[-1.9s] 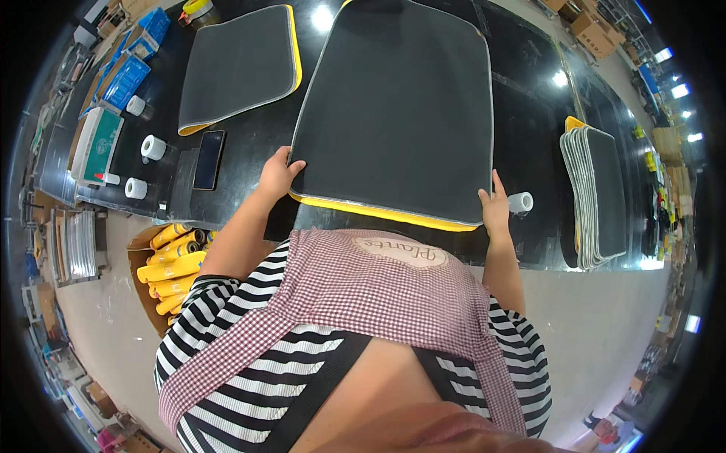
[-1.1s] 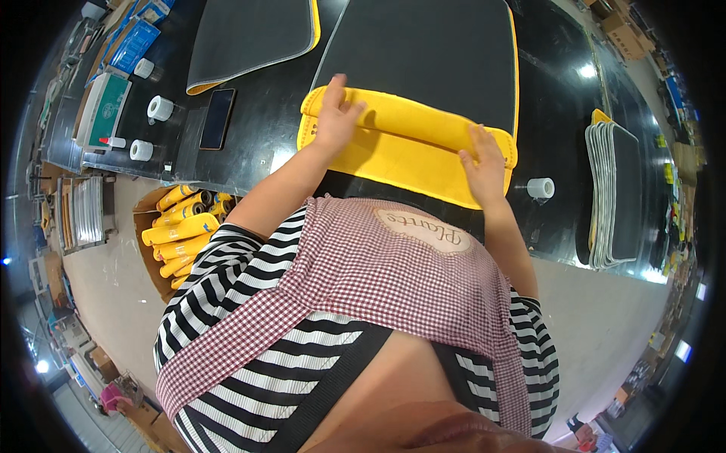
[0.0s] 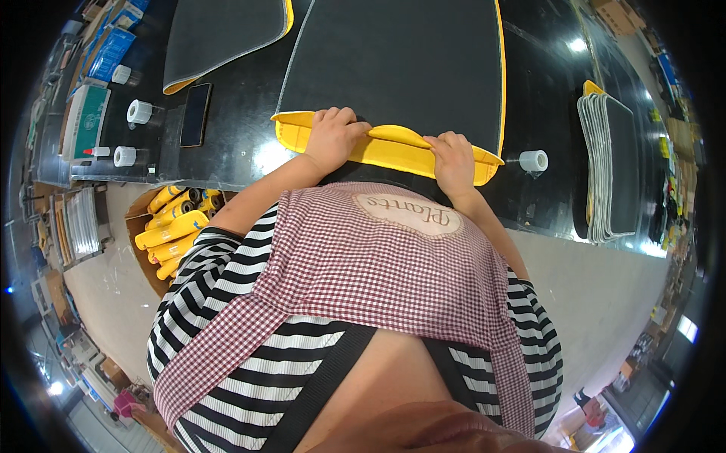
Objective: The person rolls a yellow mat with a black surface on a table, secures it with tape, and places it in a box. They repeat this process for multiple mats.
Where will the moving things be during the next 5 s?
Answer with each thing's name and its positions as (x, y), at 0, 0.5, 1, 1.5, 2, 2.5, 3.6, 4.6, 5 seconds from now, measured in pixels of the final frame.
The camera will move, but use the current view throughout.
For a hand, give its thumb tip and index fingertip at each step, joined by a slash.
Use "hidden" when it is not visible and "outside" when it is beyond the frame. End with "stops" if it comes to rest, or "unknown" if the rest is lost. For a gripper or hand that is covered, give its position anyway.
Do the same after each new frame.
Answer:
yellow mat with black backing: (395, 68) (396, 64) (397, 66) (399, 65) (401, 65) (399, 53) (404, 24) (390, 88) (393, 83)
left hand: (357, 133)/(367, 126) (363, 113)/(361, 113) (330, 117)/(347, 110) (336, 111)/(313, 108) (325, 108)/(317, 103) (320, 100)/(324, 94) (378, 52)/(370, 48) (304, 128)/(297, 114) (301, 129)/(285, 117)
right hand: (433, 149)/(427, 137) (438, 129)/(443, 127) (465, 147)/(447, 137) (465, 134)/(467, 134) (466, 142)/(474, 140) (474, 131)/(473, 125) (456, 92)/(465, 74) (473, 172)/(476, 160) (469, 173)/(485, 164)

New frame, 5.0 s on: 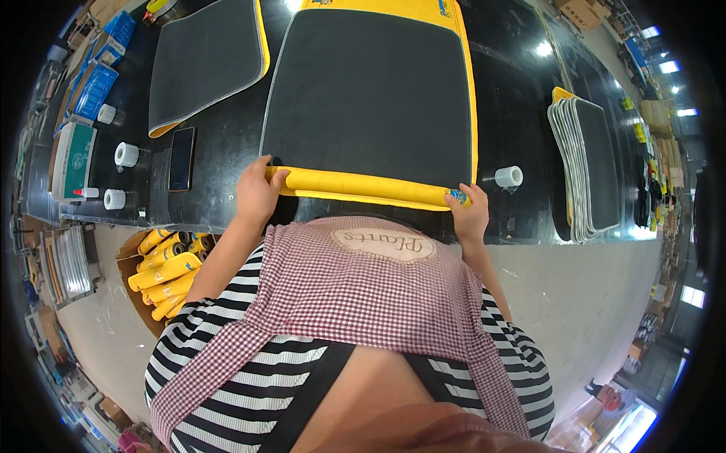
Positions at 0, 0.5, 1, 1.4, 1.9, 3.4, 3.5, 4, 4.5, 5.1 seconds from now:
yellow mat with black backing: (369, 119) (371, 117) (382, 85) (383, 75) (362, 136) (380, 82) (381, 81) (368, 149) (358, 163) (365, 153)
left hand: (284, 170)/(268, 159) (338, 187)/(341, 154) (356, 112)/(363, 95) (369, 97)/(371, 76) (294, 146)/(285, 134) (369, 92)/(364, 74) (365, 96)/(362, 70) (347, 162)/(341, 133) (264, 166)/(259, 157) (353, 184)/(369, 157)
right hand: (448, 197)/(462, 186) (448, 172)/(457, 152) (401, 105)/(411, 86) (412, 103)/(420, 84) (453, 174)/(460, 155) (402, 105)/(411, 73) (401, 106)/(409, 75) (404, 173)/(411, 143) (463, 182)/(475, 165) (457, 153)/(473, 138)

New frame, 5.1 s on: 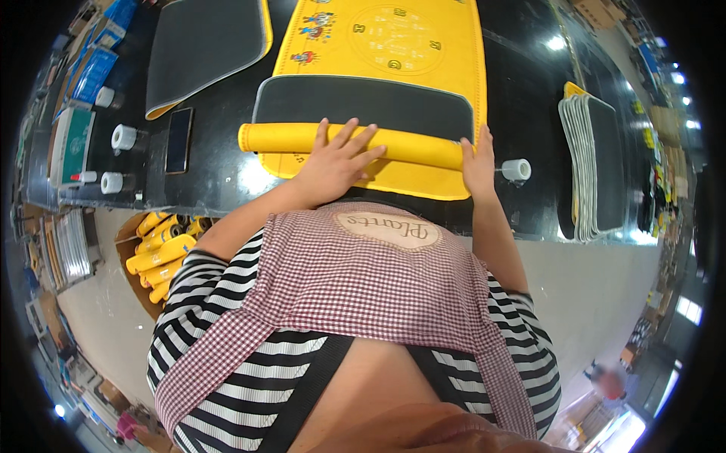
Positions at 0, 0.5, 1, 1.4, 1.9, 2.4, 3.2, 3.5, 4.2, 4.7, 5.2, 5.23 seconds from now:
yellow mat with black backing: (369, 136) (379, 122) (372, 125) (365, 119) (363, 138) (363, 129) (371, 73) (374, 66) (364, 105) (370, 109) (368, 71) (368, 67)
roll of clear tape: (516, 170) (513, 170) (512, 126) (387, 121) (376, 174) (367, 156) (378, 43) (384, 27) (380, 93) (384, 134) (379, 26) (377, 23)
left hand: (355, 168)/(372, 141) (371, 143)/(388, 109) (373, 149)/(389, 115) (381, 131)/(384, 99) (363, 113)/(360, 108) (342, 146)/(351, 111) (355, 78)/(359, 57) (357, 75)/(358, 46) (358, 116)/(360, 86) (360, 123)/(361, 92) (357, 94)/(363, 69) (359, 92)/(364, 66)
right hand: (464, 141)/(482, 126) (515, 162)/(511, 149) (505, 122)/(505, 114) (384, 115)/(384, 111) (371, 159)/(390, 104) (369, 146)/(379, 94) (376, 53)/(374, 48) (379, 43)/(378, 31) (377, 100)/(377, 88) (383, 135)/(379, 115) (375, 47)/(377, 33) (374, 43)/(376, 29)

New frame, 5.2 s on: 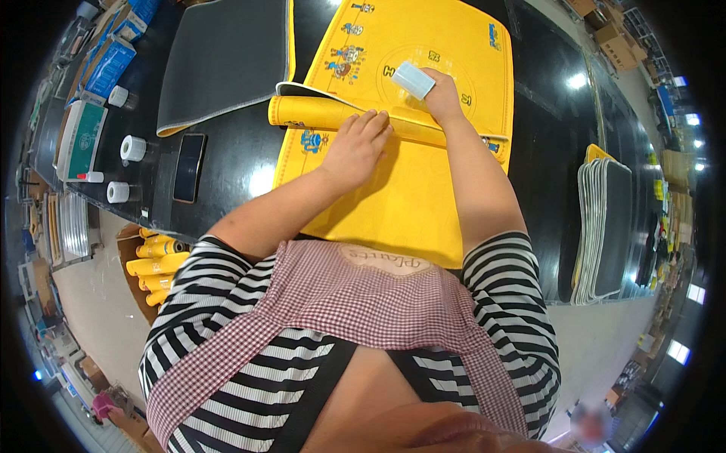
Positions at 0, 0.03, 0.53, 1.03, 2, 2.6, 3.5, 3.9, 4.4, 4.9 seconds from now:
yellow mat with black backing: (394, 123) (394, 119) (398, 85) (176, 170) (162, 250) hidden hidden hidden hidden hidden
yellow mat with black backing: (403, 111) (403, 111) (403, 111) (403, 111) (403, 111) (408, 117) (429, 38) (425, 66) (407, 108) (404, 108)
roll of clear tape: (413, 79) (411, 75) (398, 159) (530, 239) (536, 239) (532, 251) stops
left hand: (379, 147)/(389, 121) (381, 146)/(390, 119) (393, 106)/(383, 80) (194, 198)/(176, 167) (187, 238)/(184, 235) (312, 193)/(312, 173) (396, 120)/(390, 107) (279, 74)/(293, 72) (289, 205)/(296, 203) (306, 157)/(300, 160)
right hand: (404, 94)/(408, 78) (404, 90)/(407, 73) (397, 168)/(390, 145) (523, 235)/(521, 230) (549, 228)/(535, 234) (427, 226)/(431, 209) outside (550, 161)/(549, 136) (483, 219)/(490, 206) (496, 204)/(491, 190)

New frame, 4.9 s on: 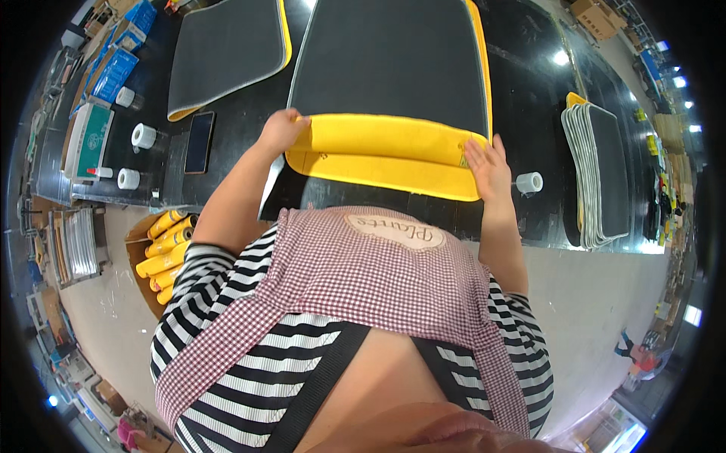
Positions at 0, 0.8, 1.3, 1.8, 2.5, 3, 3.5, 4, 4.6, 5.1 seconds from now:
yellow mat with black backing: (391, 79) (389, 104) (388, 113) (387, 110) (389, 109) (389, 97) (396, 76) (392, 57) (403, 98) (403, 88)
left hand: (308, 124)/(302, 128) (363, 170)/(368, 153) (360, 175)/(364, 170) (347, 169)/(354, 163) (325, 161)/(322, 153) (323, 144)/(325, 138) (362, 112)/(348, 80) (373, 108)/(368, 95) (333, 163)/(338, 140) (362, 130)/(365, 98)
right hand: (486, 147)/(480, 138) (428, 179)/(424, 162) (428, 181)/(424, 176) (437, 175)/(437, 171) (458, 177)/(461, 170) (465, 158)/(460, 149) (438, 123)/(449, 97) (445, 116)/(448, 106) (409, 177)/(413, 157) (405, 131)/(414, 111)

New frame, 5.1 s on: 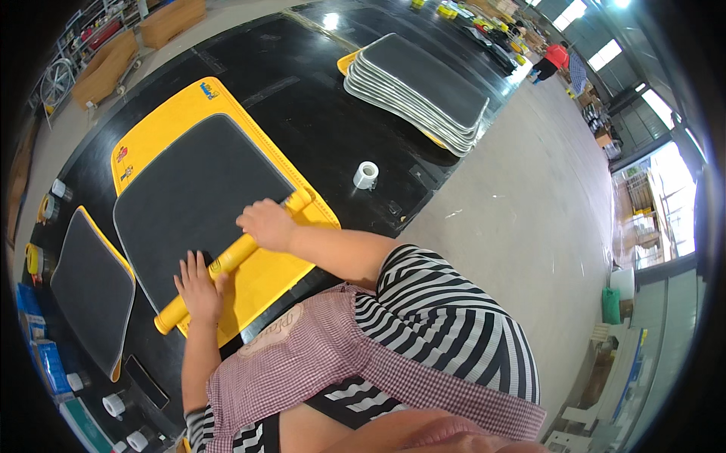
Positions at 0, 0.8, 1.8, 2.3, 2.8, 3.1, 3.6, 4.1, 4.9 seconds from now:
yellow mat with black backing: (210, 221) (199, 220) (183, 195) (213, 216) (241, 263) (245, 270) (222, 232) (236, 257) (217, 232)
left hand: (221, 275)/(199, 253) (148, 279)/(143, 282) (181, 195)/(167, 192) (207, 252)/(189, 232) (217, 328)/(193, 313) (236, 323)/(203, 303) (206, 235)/(188, 223) (186, 299)/(178, 301) (226, 238)/(197, 224)
right hand: (244, 247)/(236, 223) (270, 177)/(273, 163) (225, 189)/(213, 172) (241, 215)/(233, 206) (304, 258)/(291, 232) (307, 257)/(293, 226) (256, 230)/(244, 209) (319, 197)/(312, 189) (265, 160)/(262, 149)

